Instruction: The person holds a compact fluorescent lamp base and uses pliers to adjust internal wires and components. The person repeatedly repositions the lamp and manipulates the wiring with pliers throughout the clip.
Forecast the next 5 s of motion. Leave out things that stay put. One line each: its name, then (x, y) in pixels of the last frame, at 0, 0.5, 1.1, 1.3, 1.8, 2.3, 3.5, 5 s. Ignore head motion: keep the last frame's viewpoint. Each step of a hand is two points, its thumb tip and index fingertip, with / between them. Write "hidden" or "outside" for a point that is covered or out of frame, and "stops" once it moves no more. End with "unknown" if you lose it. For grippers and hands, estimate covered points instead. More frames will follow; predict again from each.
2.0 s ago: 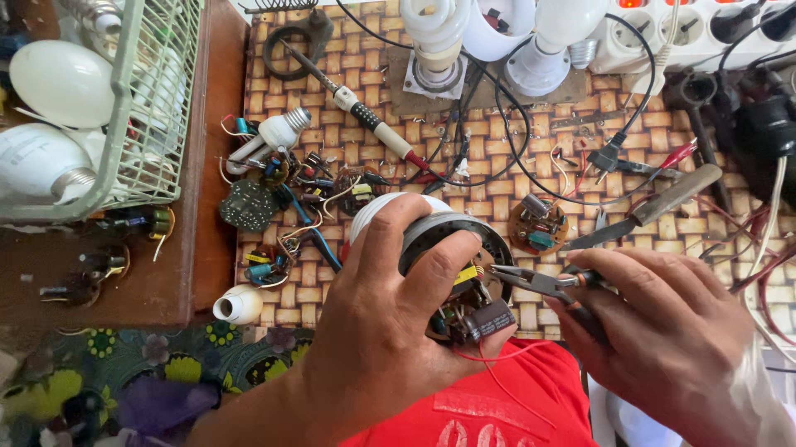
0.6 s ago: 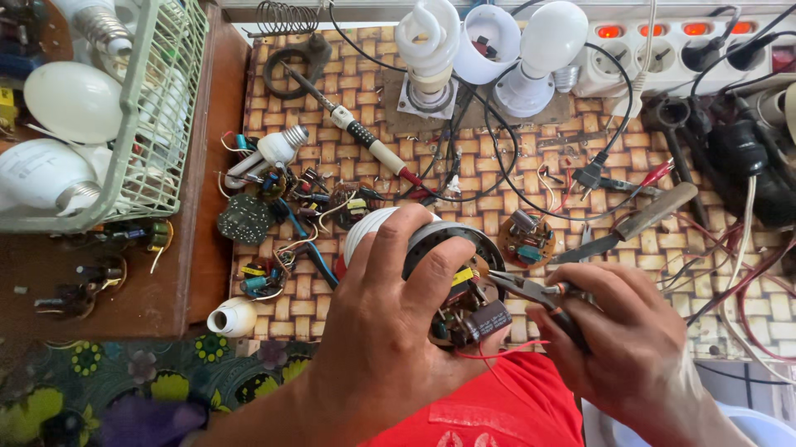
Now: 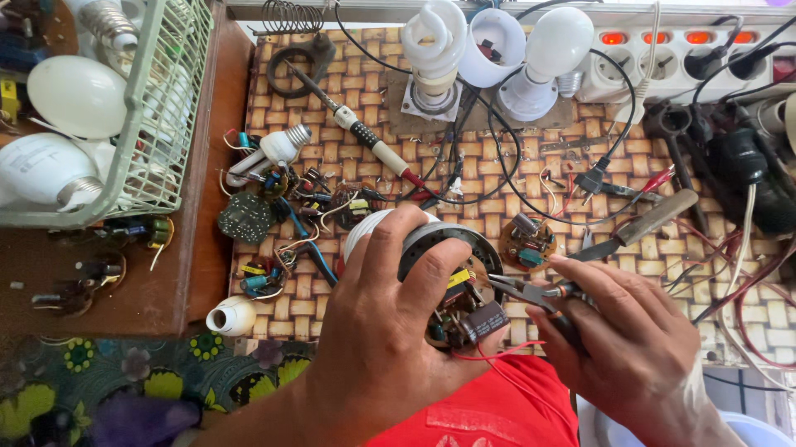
spiral fluorescent lamp with exposed circuit board: (432, 267) (431, 269) (437, 270) (437, 271) (434, 268) (433, 271) (421, 293) (436, 278)
black-handled needle-nose pliers: (550, 299) (546, 301) (553, 305) (551, 305) (550, 302) (553, 300) (547, 353) (538, 325)
left hand: (497, 327)/(464, 248) (498, 328)/(466, 250) (500, 334)/(476, 254) (501, 335)/(473, 254) (499, 333)/(471, 252) (496, 340)/(471, 261) (488, 367)/(455, 305) (483, 342)/(460, 261)
right hand: (535, 305)/(554, 306) (536, 306)/(560, 310) (540, 324)/(553, 329) (540, 316)/(565, 319) (542, 314)/(572, 317) (544, 309)/(569, 318) (538, 358)/(557, 349) (528, 335)/(543, 328)

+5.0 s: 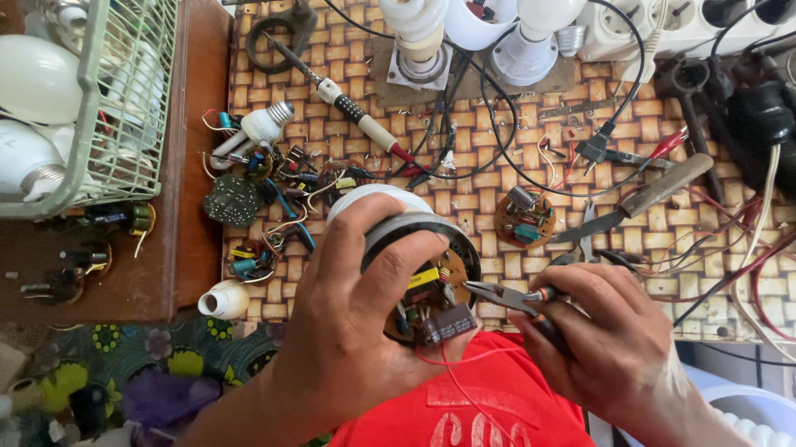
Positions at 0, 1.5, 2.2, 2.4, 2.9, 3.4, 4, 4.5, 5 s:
spiral fluorescent lamp with exposed circuit board: (413, 258) (393, 262) (399, 271) (401, 275) (405, 276) (408, 273) (421, 270) stops
black-handled needle-nose pliers: (530, 304) (520, 303) (527, 320) (532, 326) (539, 324) (545, 317) (560, 315) (563, 328) (560, 325)
left hand: (466, 325)/(436, 240) (438, 335)/(418, 243) (453, 349)/(428, 258) (454, 351)/(430, 266) (457, 360)/(439, 274) (458, 355)/(445, 274) (462, 356)/(461, 264) (471, 344)/(459, 254) (468, 347)/(459, 257)
right hand: (519, 315)/(536, 307) (521, 306)/(545, 302) (527, 327)/(560, 330) (534, 329)/(572, 338) (548, 321)/(569, 320) (548, 313)/(574, 297) (574, 295)/(603, 275) (610, 284)/(631, 290) (626, 282)/(602, 301)

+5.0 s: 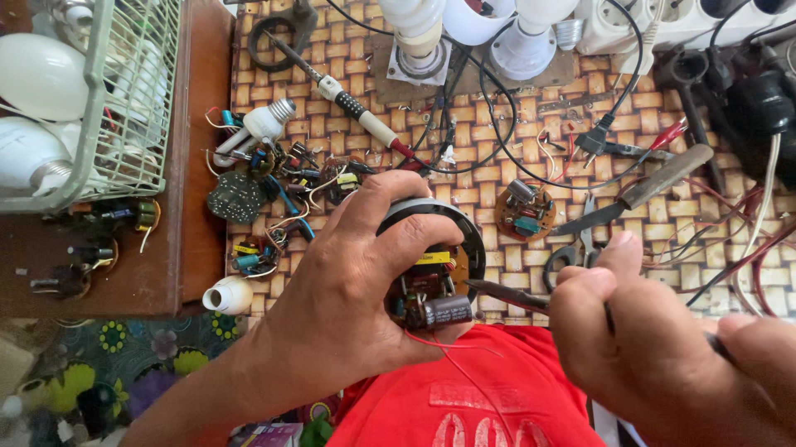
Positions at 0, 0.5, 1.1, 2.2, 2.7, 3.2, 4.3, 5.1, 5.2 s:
spiral fluorescent lamp with exposed circuit board: (423, 255) (429, 253) (383, 229) (353, 216) (365, 218) (367, 205) (385, 203) (383, 195) (386, 195)
black-handled needle-nose pliers: (557, 308) (563, 310) (550, 309) (522, 284) (532, 286) (534, 267) (546, 262) (539, 262) (540, 258)
left hand: (467, 331)/(456, 241) (460, 340)/(465, 246) (458, 283)/(443, 230) (421, 258)/(428, 230) (427, 254)/(438, 233) (455, 267)/(427, 218) (477, 261)/(441, 210) (453, 237)/(450, 206) (448, 234)/(452, 208)
right hand: (621, 264)/(598, 283) (585, 312)/(579, 280) (549, 306)/(604, 289) (514, 294)/(550, 306) (518, 296)/(554, 310) (522, 280)/(557, 296) (530, 273)/(560, 292) stops

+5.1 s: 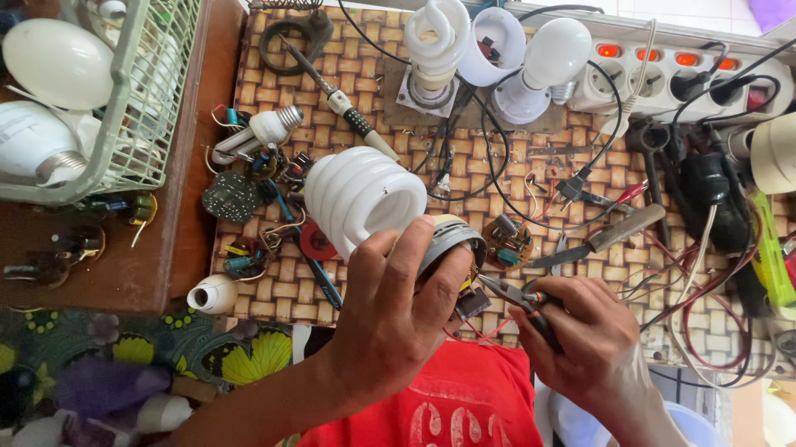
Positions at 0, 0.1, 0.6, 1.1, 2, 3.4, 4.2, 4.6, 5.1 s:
spiral fluorescent lamp with exposed circuit board: (403, 230) (405, 229) (408, 228) (412, 229) (422, 243) (411, 233) stops
black-handled needle-nose pliers: (529, 302) (530, 298) (532, 298) (535, 307) (561, 281) (573, 260) stops
left hand: (463, 276)/(464, 249) (457, 271)/(465, 250) (448, 268)/(467, 247) (477, 285)/(467, 247) (476, 301)/(449, 235) (445, 308)/(428, 203) (438, 273)/(433, 197) (444, 268)/(437, 199) (446, 268)/(436, 198)
right hand: (515, 309)/(543, 327) (516, 309)/(541, 327) (521, 312)/(539, 326) (526, 320)/(539, 332) (543, 293)/(547, 290) (416, 302)/(442, 184) (446, 300)/(467, 201) (488, 261)/(454, 229) (492, 281)/(459, 251)

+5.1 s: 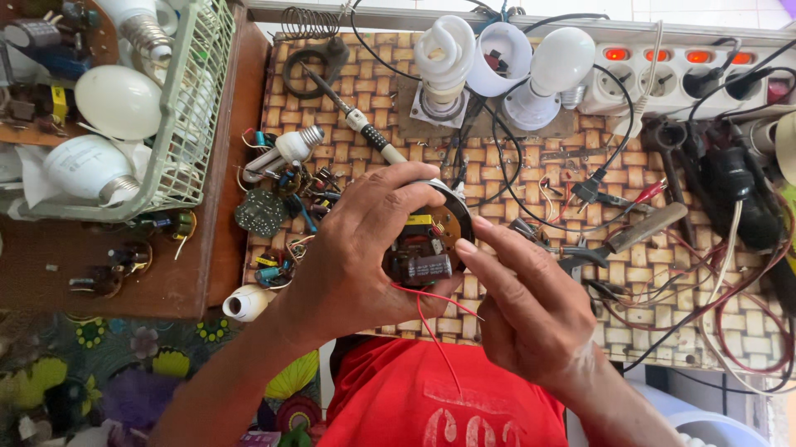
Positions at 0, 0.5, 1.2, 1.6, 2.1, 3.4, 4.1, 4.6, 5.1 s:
spiral fluorescent lamp with exposed circuit board: (425, 233) (426, 233) (429, 223) (431, 214) (419, 196) (421, 190) (422, 196) stops
black-handled needle-nose pliers: (570, 255) (570, 255) (570, 255) (570, 255) (569, 257) (527, 209) (533, 236) (535, 252) (546, 256)
left hand: (456, 267)/(441, 202) (456, 263)/(441, 200) (453, 276)/(445, 186) (443, 256)/(442, 175) (419, 223)/(426, 153) (426, 214)/(434, 144) (431, 222)/(441, 157) (429, 227)/(440, 160) (420, 213)/(431, 150)
right hand: (501, 279)/(467, 251) (496, 283)/(461, 251) (589, 261)/(572, 242) (572, 296)/(588, 280) (556, 275)/(567, 268) (486, 218)/(532, 216) (492, 233)/(545, 250) (530, 219)/(554, 268) (503, 247)/(574, 263)

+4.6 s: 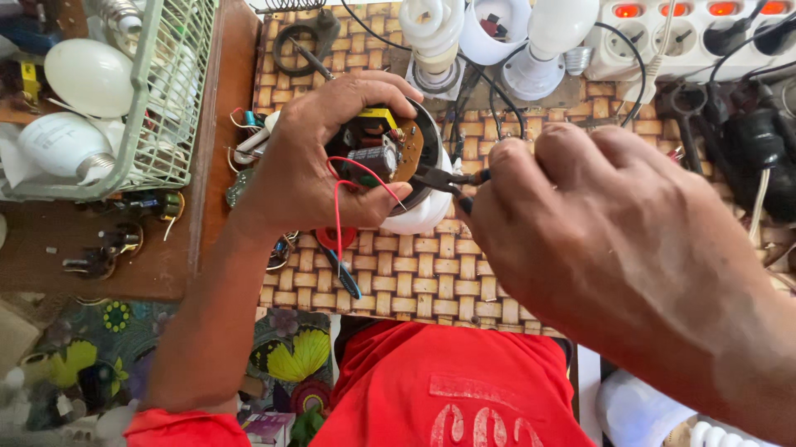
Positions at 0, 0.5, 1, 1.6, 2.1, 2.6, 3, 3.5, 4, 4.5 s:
black-handled needle-nose pliers: (470, 185) (498, 194) (505, 162) (482, 156) (497, 163) (507, 185) (495, 191) (508, 193) (517, 199) (519, 184)
left hand: (404, 192)/(412, 117) (393, 176)/(402, 107) (397, 181)/(406, 109) (400, 180)/(410, 110) (402, 189)/(410, 110) (406, 196)/(413, 116) (409, 198)/(416, 118) (415, 204)/(420, 119) (423, 209)/(425, 121) (432, 215)/(432, 127)
right hand: (510, 179)/(537, 232) (484, 211)/(560, 227) (497, 183)/(531, 180) (473, 177)/(524, 176) (492, 175)/(540, 190) (501, 199)/(524, 202) (491, 208)/(513, 221) (504, 208)/(538, 225) (515, 215)/(541, 229) (516, 199)/(528, 206)

